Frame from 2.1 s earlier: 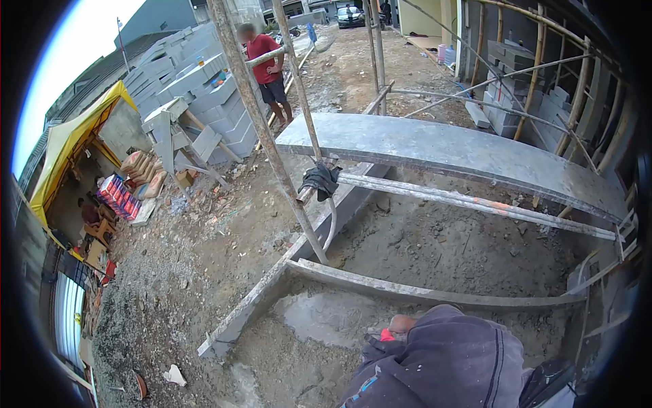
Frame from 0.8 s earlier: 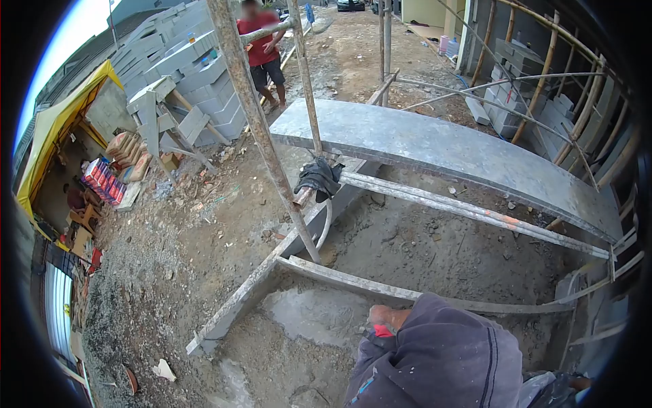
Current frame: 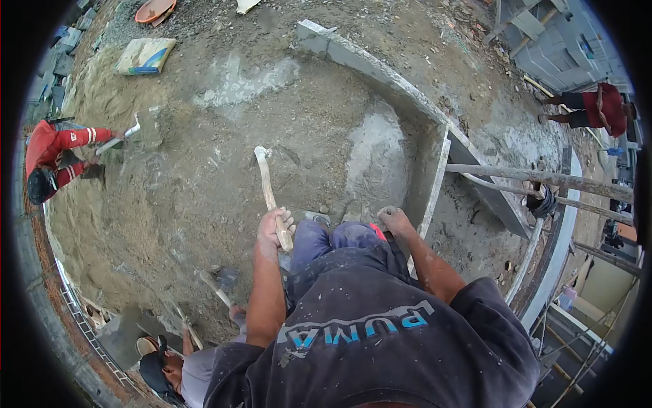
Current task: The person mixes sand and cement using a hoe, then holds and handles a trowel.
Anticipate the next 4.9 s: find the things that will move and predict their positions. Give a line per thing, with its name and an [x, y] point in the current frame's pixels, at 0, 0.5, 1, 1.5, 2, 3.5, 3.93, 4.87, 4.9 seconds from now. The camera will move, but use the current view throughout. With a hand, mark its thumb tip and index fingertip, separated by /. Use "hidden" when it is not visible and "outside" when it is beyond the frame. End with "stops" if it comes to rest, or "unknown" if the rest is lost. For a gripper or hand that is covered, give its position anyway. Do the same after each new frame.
wooden-handled hoe: [268, 192] [260, 177] [264, 175] [267, 167] [285, 163] [204, 161] [207, 98] [308, 79] [308, 80]
left hand: [282, 210]/[283, 210] [302, 191]/[306, 194] [322, 183]/[324, 190] [313, 167]/[315, 176] [302, 157]/[306, 159] [214, 153]/[217, 159] [221, 102]/[217, 110] [326, 80]/[327, 84] [328, 81]/[329, 85]
right hand: [379, 216]/[381, 218] [290, 221]/[300, 202] [300, 216]/[303, 200] [314, 206]/[321, 195] [353, 194]/[355, 184] [262, 195]/[270, 188] [217, 115]/[218, 116] [349, 110]/[353, 110] [353, 114]/[356, 113]

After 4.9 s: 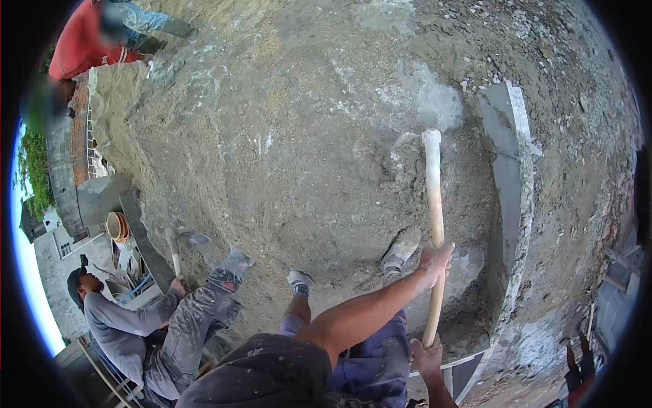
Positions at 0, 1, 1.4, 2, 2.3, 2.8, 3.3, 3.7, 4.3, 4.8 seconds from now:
wooden-handled hoe: [436, 209] [431, 168] [453, 216] [288, 99] [335, 133] [446, 229] [373, 61] [346, 98] [457, 207] [427, 102]
left hand: [454, 246]/[448, 253] [439, 222]/[435, 227] [473, 260]/[466, 269] [300, 126]/[295, 133] [355, 169]/[353, 178] [467, 260]/[460, 268] [396, 80]/[381, 83] [360, 139]/[354, 136] [480, 248]/[474, 254] [447, 120]/[435, 128]
right hand: [415, 340]/[421, 339] [420, 251]/[420, 260] [432, 355]/[441, 352] [278, 158]/[282, 163] [330, 202]/[333, 211] [419, 363]/[424, 364] [357, 183]/[364, 180] [348, 173]/[350, 177] [437, 349]/[442, 351] [404, 238]/[407, 237]

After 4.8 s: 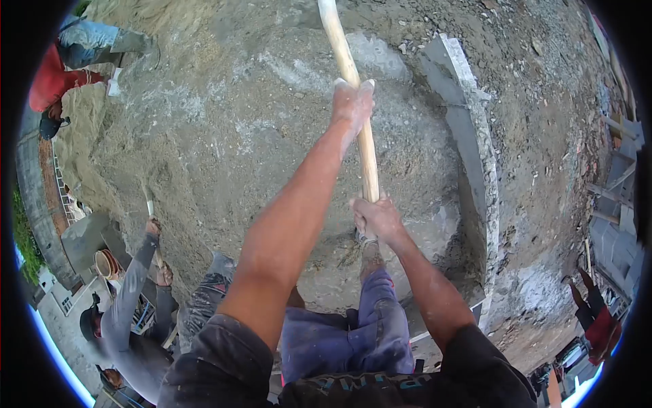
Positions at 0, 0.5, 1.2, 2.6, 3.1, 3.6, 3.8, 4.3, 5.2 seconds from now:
wooden-handled hoe: [348, 69] [367, 92] [368, 123] [265, 152] [216, 159] [229, 257] [249, 292] [291, 269] [246, 238]
left hand: [373, 81]/[364, 92] [386, 145]/[377, 151] [389, 172]/[384, 183] [298, 186]/[294, 195] [252, 185]/[251, 183] [283, 300]/[282, 294] [292, 330]/[293, 327] [317, 289]/[312, 291] [271, 283]/[267, 283]
right hand: [354, 203]/[358, 202] [372, 171]/[373, 176] [371, 285]/[379, 280] [311, 277]/[319, 276] [226, 221]/[226, 225] [244, 333]/[246, 340] [245, 362]/[248, 364] [292, 343]/[295, 345] [260, 329]/[266, 329]

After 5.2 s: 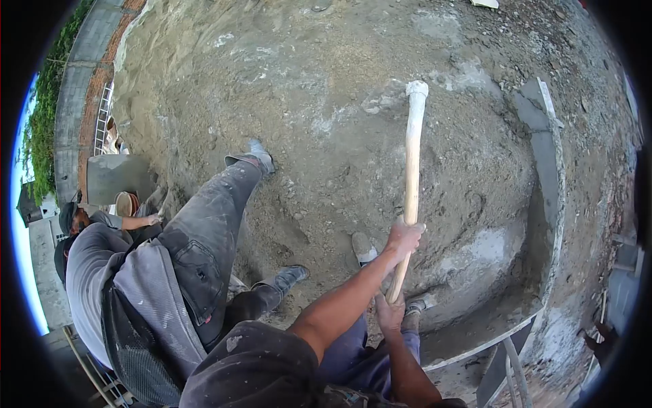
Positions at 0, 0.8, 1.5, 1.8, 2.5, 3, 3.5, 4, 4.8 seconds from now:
wooden-handled hoe: [413, 173] [393, 154] [452, 255] [438, 208] [420, 148] [439, 245] [431, 152] [348, 110] [416, 240]
left hand: [425, 226]/[417, 229] [403, 184]/[394, 177] [463, 275]/[457, 282] [450, 243]/[442, 250] [417, 193]/[411, 188] [449, 271]/[442, 277] [446, 175]/[438, 180] [355, 130]/[348, 123] [438, 262]/[433, 271]
right hand: [379, 293]/[384, 295] [383, 233]/[382, 240] [416, 355]/[419, 356] [394, 326]/[398, 326] [401, 203]/[400, 204] [402, 352]/[408, 349] [387, 279]/[390, 286] [333, 139]/[333, 141] [408, 352]/[415, 350]

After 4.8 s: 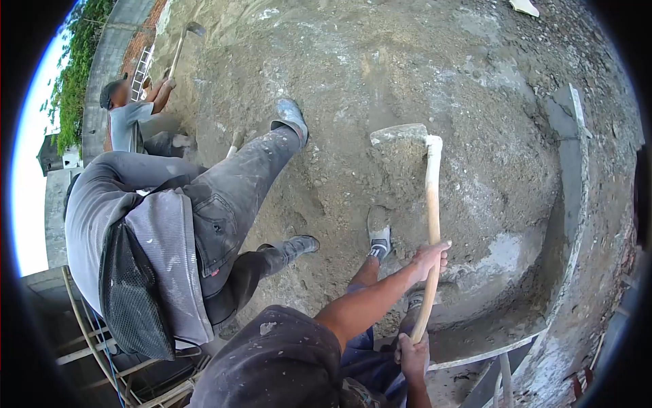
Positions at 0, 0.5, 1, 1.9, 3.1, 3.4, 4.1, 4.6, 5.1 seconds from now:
wooden-handled hoe: [432, 214] [411, 126] [325, 87] [403, 216] [395, 161] [430, 236] [433, 96] [434, 128] [470, 215]
left hand: [451, 244]/[444, 252] [424, 146]/[418, 156] [345, 107]/[344, 110] [424, 243]/[418, 250] [409, 211]/[404, 217] [444, 261]/[435, 264] [448, 120]/[440, 126] [428, 165]/[427, 169] [469, 278]/[460, 279]
right hand: [403, 336]/[410, 336] [381, 259]/[390, 260] [322, 140]/[326, 142] [395, 337]/[404, 337] [378, 242]/[379, 251] [407, 340]/[408, 348] [391, 207]/[397, 211] [408, 173]/[404, 176] [435, 311]/[435, 316]

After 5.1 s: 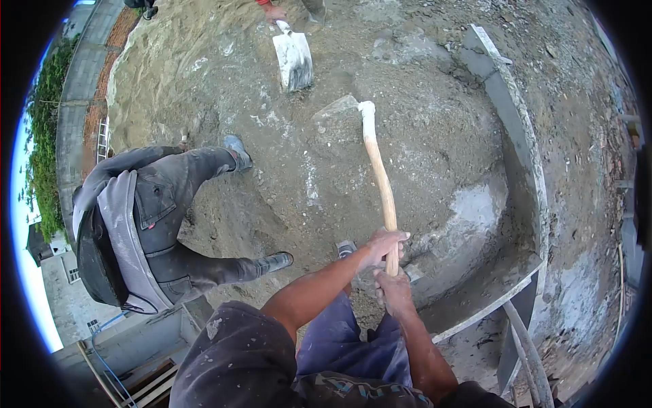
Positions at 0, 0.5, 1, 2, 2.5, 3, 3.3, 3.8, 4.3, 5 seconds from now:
wooden-handled hoe: [381, 175] [397, 175] [375, 132] [366, 251] [353, 240] [358, 198] [425, 174] [505, 117] [522, 124] [498, 121]
left hand: [408, 234]/[401, 239] [416, 206]/[408, 213] [384, 164]/[376, 167] [390, 255]/[387, 264] [376, 263]/[372, 270] [362, 195]/[354, 199] [442, 195]/[442, 198] [528, 140]/[530, 141] [543, 136]/[538, 138] [536, 136]/[541, 139]
right hand: [377, 273]/[380, 279] [372, 294]/[377, 296] [356, 181]/[355, 185] [491, 329]/[488, 324] [523, 350]/[517, 351] [561, 314]/[555, 316] [582, 266]/[576, 268] [626, 133]/[623, 135] [627, 138]/[624, 141] [610, 85]/[610, 88]

